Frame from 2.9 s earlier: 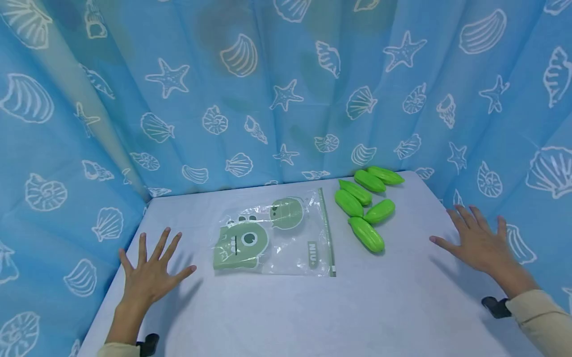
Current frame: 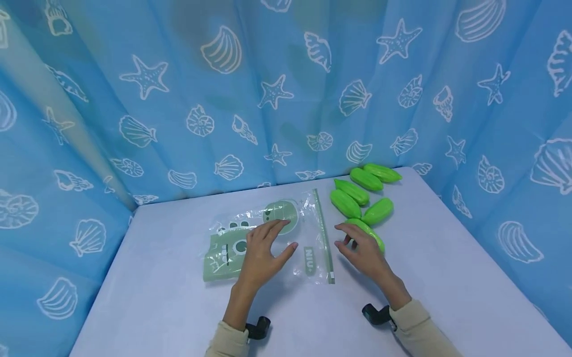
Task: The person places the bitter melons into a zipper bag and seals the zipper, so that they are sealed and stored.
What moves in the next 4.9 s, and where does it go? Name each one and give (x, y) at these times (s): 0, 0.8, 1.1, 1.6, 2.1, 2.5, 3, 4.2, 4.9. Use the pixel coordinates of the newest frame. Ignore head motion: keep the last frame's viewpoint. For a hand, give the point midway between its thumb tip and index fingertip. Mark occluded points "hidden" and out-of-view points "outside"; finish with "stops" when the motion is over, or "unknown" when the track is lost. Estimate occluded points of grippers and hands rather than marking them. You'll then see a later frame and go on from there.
left hand: (297, 230) (310, 231) (317, 228) (328, 227) (328, 226) (317, 231) (312, 229) stops
right hand: (338, 233) (329, 233) (328, 235) (331, 239) (332, 240) (328, 240) (327, 241) (348, 227) (374, 237)

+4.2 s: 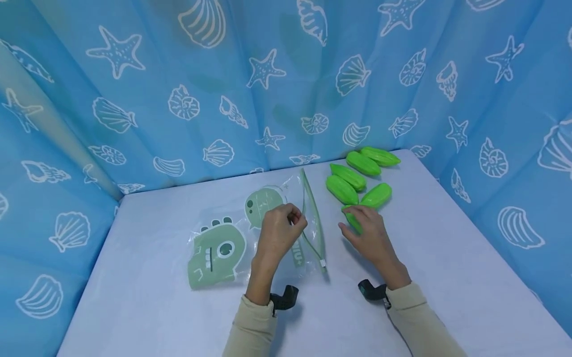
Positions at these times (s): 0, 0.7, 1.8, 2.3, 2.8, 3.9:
green bitter melon: (356, 223) (362, 222) (341, 207) (325, 208) (306, 207) (303, 216)
right hand: (344, 217) (371, 225) (358, 210) (339, 208) (315, 206) (304, 215)

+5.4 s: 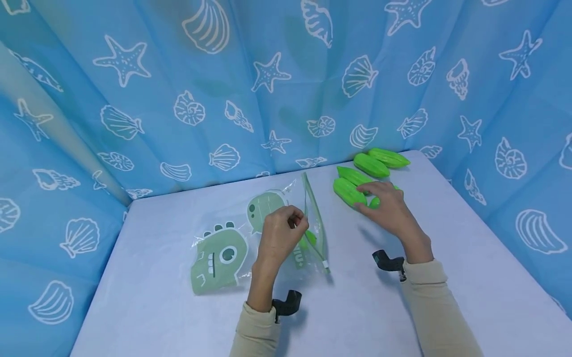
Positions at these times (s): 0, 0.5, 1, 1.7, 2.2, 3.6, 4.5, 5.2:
green bitter melon: (377, 200) (377, 200) (377, 200) (384, 204) (384, 206) (331, 216) (316, 218) (314, 224)
right hand: (358, 196) (382, 193) (395, 195) (396, 199) (396, 204) (347, 212) (323, 216) (313, 217)

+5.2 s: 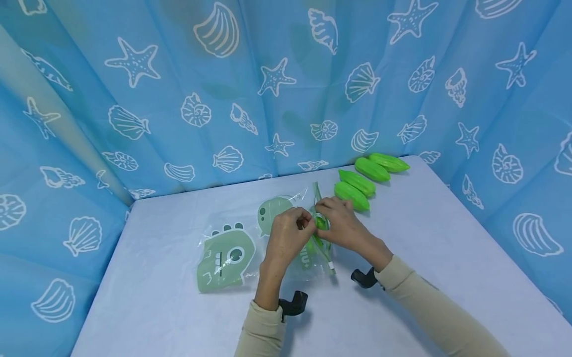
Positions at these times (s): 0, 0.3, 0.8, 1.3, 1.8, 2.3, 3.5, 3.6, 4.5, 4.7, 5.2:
green bitter melon: (352, 195) (352, 195) (352, 195) (352, 195) (352, 194) (356, 195) (343, 218) (341, 218) (322, 215) (320, 214) (316, 213)
right hand: (316, 218) (323, 213) (350, 201) (363, 199) (365, 200) (370, 200) (357, 222) (356, 220) (334, 215) (331, 215) (324, 213)

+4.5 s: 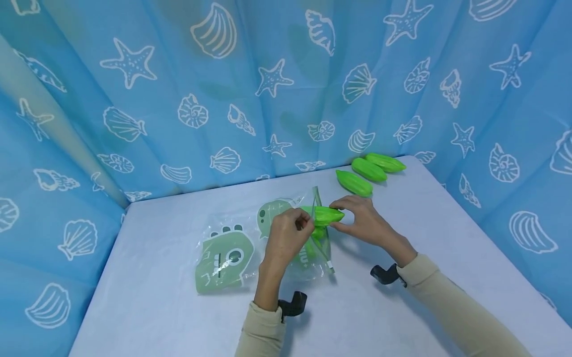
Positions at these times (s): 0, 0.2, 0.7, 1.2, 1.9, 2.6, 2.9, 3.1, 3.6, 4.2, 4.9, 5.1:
green bitter melon: (321, 215) (320, 215) (315, 214) (313, 212) stops
green bitter melon: (354, 183) (354, 183) (354, 183) (354, 183) (354, 183) (355, 184) (355, 183) (355, 182) (356, 183) (359, 190) (346, 216) (341, 218)
right hand: (332, 215) (330, 215) (322, 213) (318, 211) (349, 194) (366, 187) (367, 185) (366, 186) (367, 188) (372, 195) (363, 217) (359, 217)

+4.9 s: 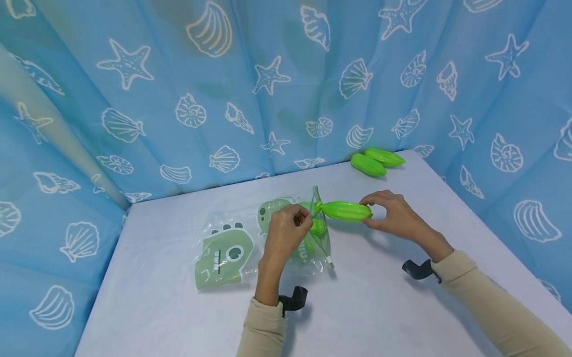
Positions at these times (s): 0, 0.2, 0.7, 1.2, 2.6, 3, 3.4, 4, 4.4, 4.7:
green bitter melon: (346, 211) (341, 213) (334, 216) (326, 219) (318, 217) (317, 219) stops
right hand: (364, 212) (359, 213) (349, 216) (339, 218) (319, 216) (317, 216) (337, 201) (371, 172) (375, 168) (378, 169)

